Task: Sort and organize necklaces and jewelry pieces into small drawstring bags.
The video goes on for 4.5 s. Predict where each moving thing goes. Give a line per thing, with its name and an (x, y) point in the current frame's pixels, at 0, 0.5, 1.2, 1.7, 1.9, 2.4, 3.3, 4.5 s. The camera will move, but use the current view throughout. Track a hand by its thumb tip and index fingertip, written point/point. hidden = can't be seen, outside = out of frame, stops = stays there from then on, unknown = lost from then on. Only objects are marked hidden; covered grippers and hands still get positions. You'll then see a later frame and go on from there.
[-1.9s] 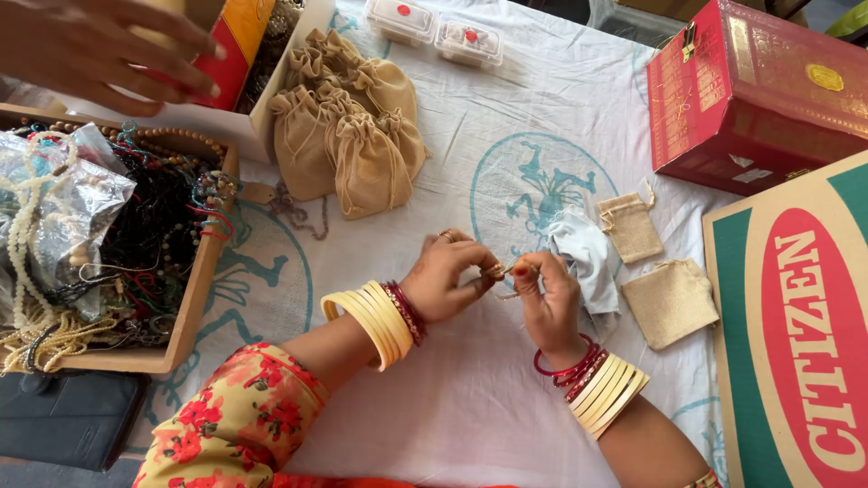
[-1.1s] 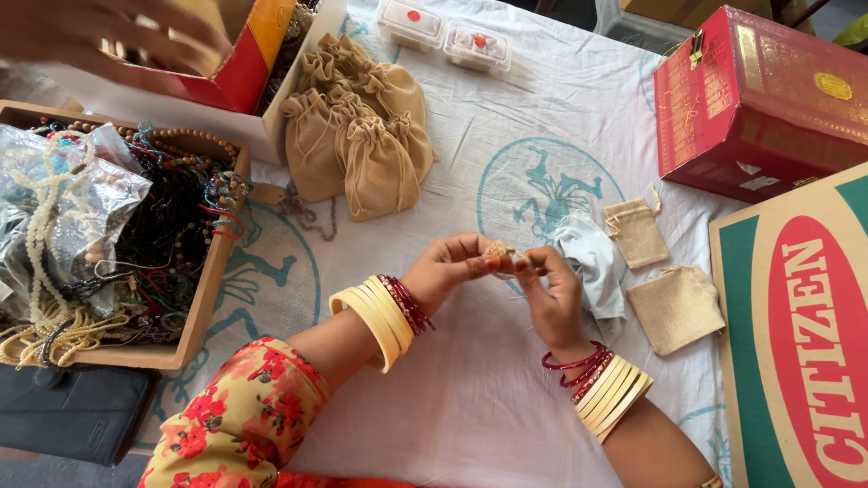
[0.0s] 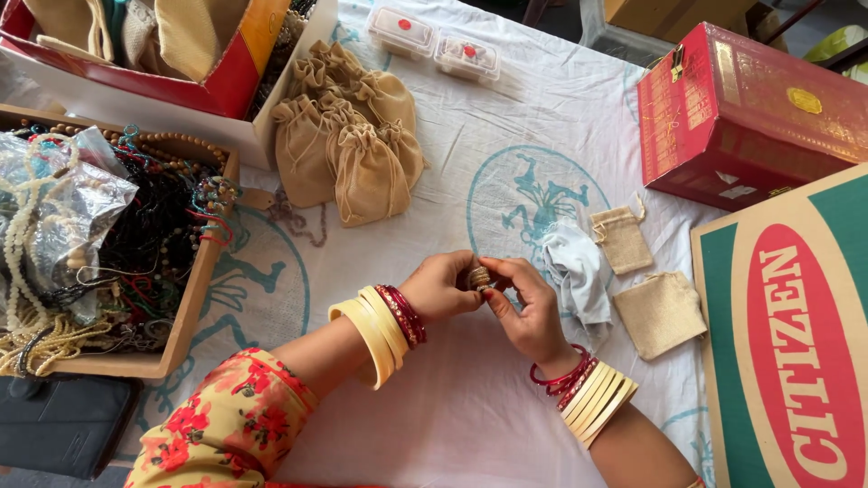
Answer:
coiled beige bead necklace: (477, 278) (474, 282) (484, 271) (488, 274) (491, 265) (462, 204) (482, 210) (482, 210)
light blue wiping cloth: (578, 268) (578, 268) (578, 268) (578, 268) (578, 268) (594, 303) (630, 377) (655, 398)
left hand: (483, 299)/(481, 281) (476, 301)/(471, 274) (477, 279)/(478, 265) (481, 278)/(476, 243) (458, 261)/(452, 224) (450, 256)/(441, 215) (430, 241)/(432, 203) (110, 275)/(100, 270)
right hand: (484, 290)/(483, 261) (482, 301)/(484, 275) (491, 279)/(489, 261) (493, 278)/(492, 267) (498, 265)/(499, 255) (475, 205)/(486, 187) (642, 392)/(657, 358) (516, 343)/(510, 332)

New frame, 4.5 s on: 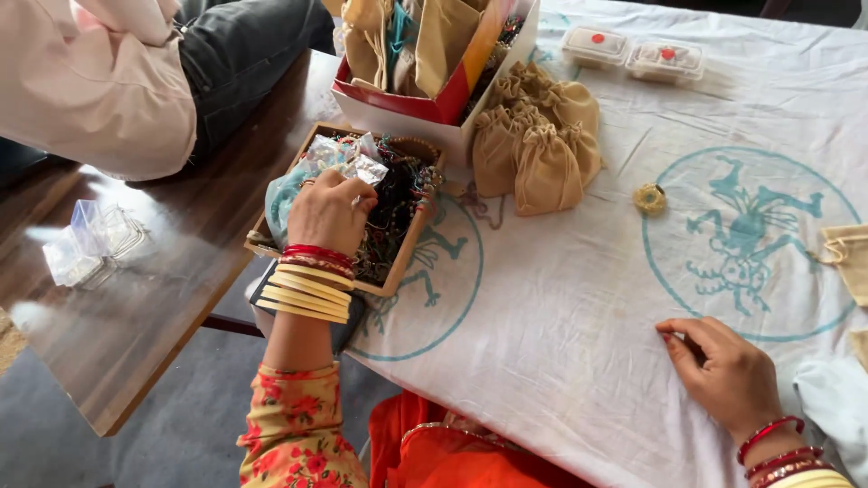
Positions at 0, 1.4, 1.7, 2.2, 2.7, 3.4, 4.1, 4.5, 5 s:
red bead necklace: hidden hidden hidden (496, 227) (647, 293) (656, 296) (685, 278) (706, 291) (722, 291)
green bead necklace: hidden hidden (391, 220) (499, 229) (598, 249) (600, 249) (649, 264) (658, 295) (701, 248)
left hand: (373, 198)/(369, 195) (371, 235)/(373, 230) (375, 228)/(368, 215) (472, 226)/(507, 206) (586, 236)/(619, 225) (615, 161)/(652, 153) (633, 256)/(629, 244) (674, 265)/(676, 265) (672, 224)/(674, 229)
right hand: (667, 338)/(663, 326) (670, 334)/(665, 323) (669, 336)/(664, 323) (673, 332)/(666, 321) (669, 338)/(668, 327) (727, 317)/(728, 314) (713, 309)/(727, 285) (673, 288)/(684, 262) (668, 284)/(674, 267)

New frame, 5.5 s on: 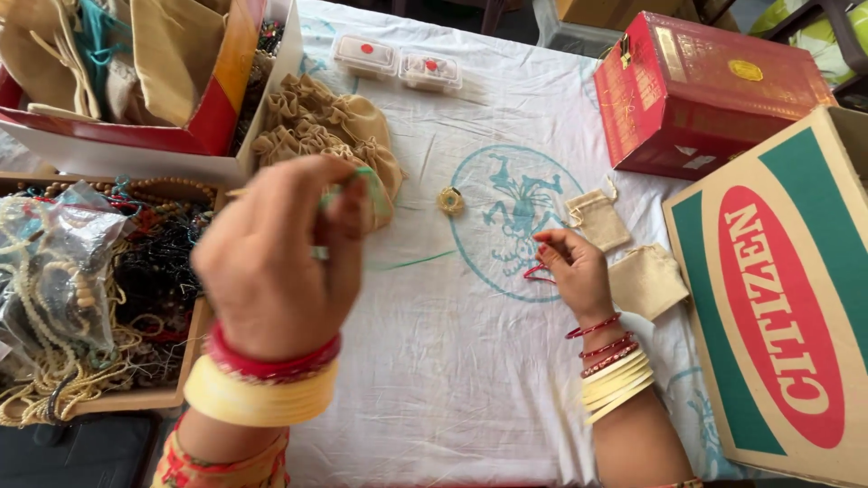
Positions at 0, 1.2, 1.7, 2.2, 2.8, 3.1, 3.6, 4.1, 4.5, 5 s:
light blue wiping cloth: (618, 337) (618, 337) (618, 337) (618, 337) (489, 273) (482, 271) (439, 252) (426, 252) (515, 245) (514, 251)
red bead necklace: (537, 272) (489, 250) (501, 234) (501, 271) (461, 276) (468, 273) (532, 257) (527, 262) (478, 273) (473, 270)
green bead necklace: (373, 230) (311, 272) stops
left hand: (360, 179)/(359, 171) (439, 208)/(441, 214) (431, 204)/(434, 212) (433, 289)/(422, 286) (435, 285)/(429, 278) (430, 286)/(422, 278) (432, 282)/(424, 275) (428, 281)/(419, 272) (415, 283)/(407, 277) (403, 282)/(395, 282)
right hand: (540, 249)/(535, 240) (547, 282)/(528, 230) (556, 253)/(550, 247) (589, 288)/(579, 261) (520, 290)/(507, 266) (513, 275)/(493, 257) (480, 287)/(454, 269) (460, 288)/(443, 268) (552, 264)/(548, 247) (559, 270)/(550, 254)

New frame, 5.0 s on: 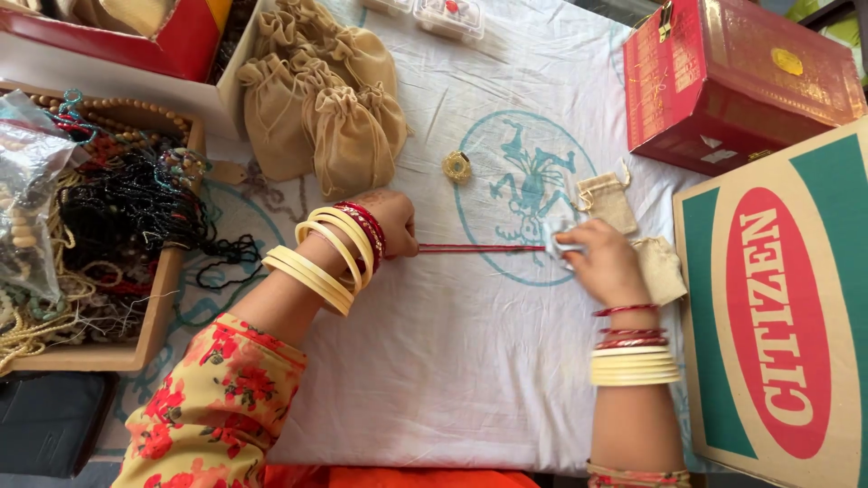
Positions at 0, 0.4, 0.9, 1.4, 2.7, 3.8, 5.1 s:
light blue wiping cloth: (560, 239) (624, 277) (624, 277) (624, 277) (470, 267) (516, 248) (655, 239)
red bead necklace: (481, 248) (481, 243) (490, 239) (502, 256) (537, 248) (478, 268) (504, 263)
left hand: (407, 252)/(397, 251) (406, 232)/(400, 211) (439, 210)/(436, 200) (455, 229)/(450, 218) (447, 290)/(422, 274) (434, 276)/(427, 272) (450, 264)/(446, 258)
right hand: (567, 256)/(559, 239) (571, 242)/(573, 228) (571, 226)/(571, 223) (529, 255)/(532, 235) (487, 282)/(466, 261) (504, 270)/(488, 252) (557, 259)/(559, 256)

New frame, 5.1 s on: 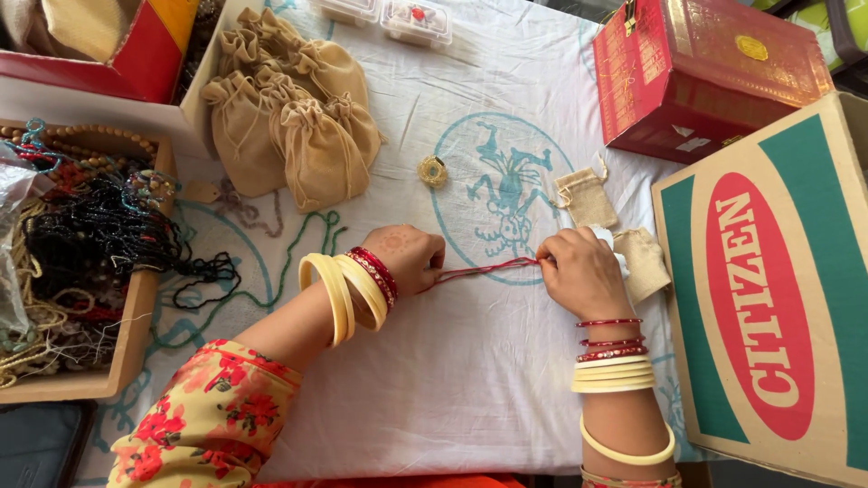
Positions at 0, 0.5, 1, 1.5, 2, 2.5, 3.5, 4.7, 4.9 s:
light blue wiping cloth: (610, 247) (610, 247) (610, 247) (610, 247) (519, 242) (513, 218) (540, 226) (505, 234) (479, 258)
red bead necklace: (488, 268) (494, 264) (495, 263) (494, 255) (470, 272) (481, 272) (487, 273) (470, 278) (464, 278)
left hand: (434, 272)/(430, 267) (463, 282)/(469, 272) (471, 284)/(474, 281) (434, 293)/(429, 287) (440, 302)/(417, 282) (441, 307)/(416, 287) (438, 309)/(415, 288) (433, 297)/(420, 281) (428, 297)/(418, 283)
right hand: (541, 261)/(543, 258) (514, 268)/(516, 264) (528, 238)/(531, 231) (553, 232)/(564, 212) (544, 268)/(536, 241) (537, 247)/(527, 220) (553, 249)/(543, 228) (510, 270)/(503, 248) (499, 279)/(474, 269)

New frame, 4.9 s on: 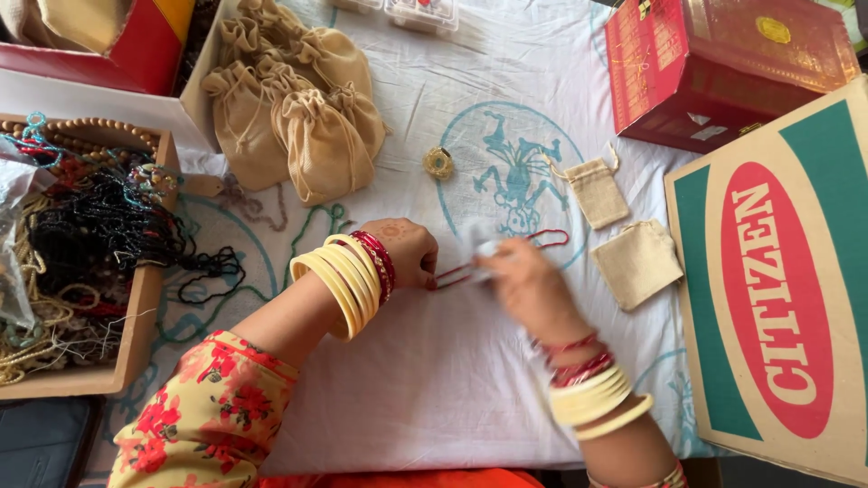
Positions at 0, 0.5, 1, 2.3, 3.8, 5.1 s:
light blue wiping cloth: (483, 249) (582, 226) (586, 208) (438, 284) (449, 272) (583, 248)
red bead necklace: (468, 270) (472, 255) (458, 249) (488, 236) (514, 241) (494, 266)
left hand: (431, 289)/(420, 274) (406, 228)/(396, 213) outside/(521, 483) (426, 311)/(407, 282) (432, 304)/(404, 283) (426, 289)/(419, 282)
right hand: (503, 270)/(477, 260) (558, 240)/(565, 225) (541, 226)/(541, 223) (456, 308)/(436, 282) (482, 281)/(450, 259) (561, 245)/(578, 221)

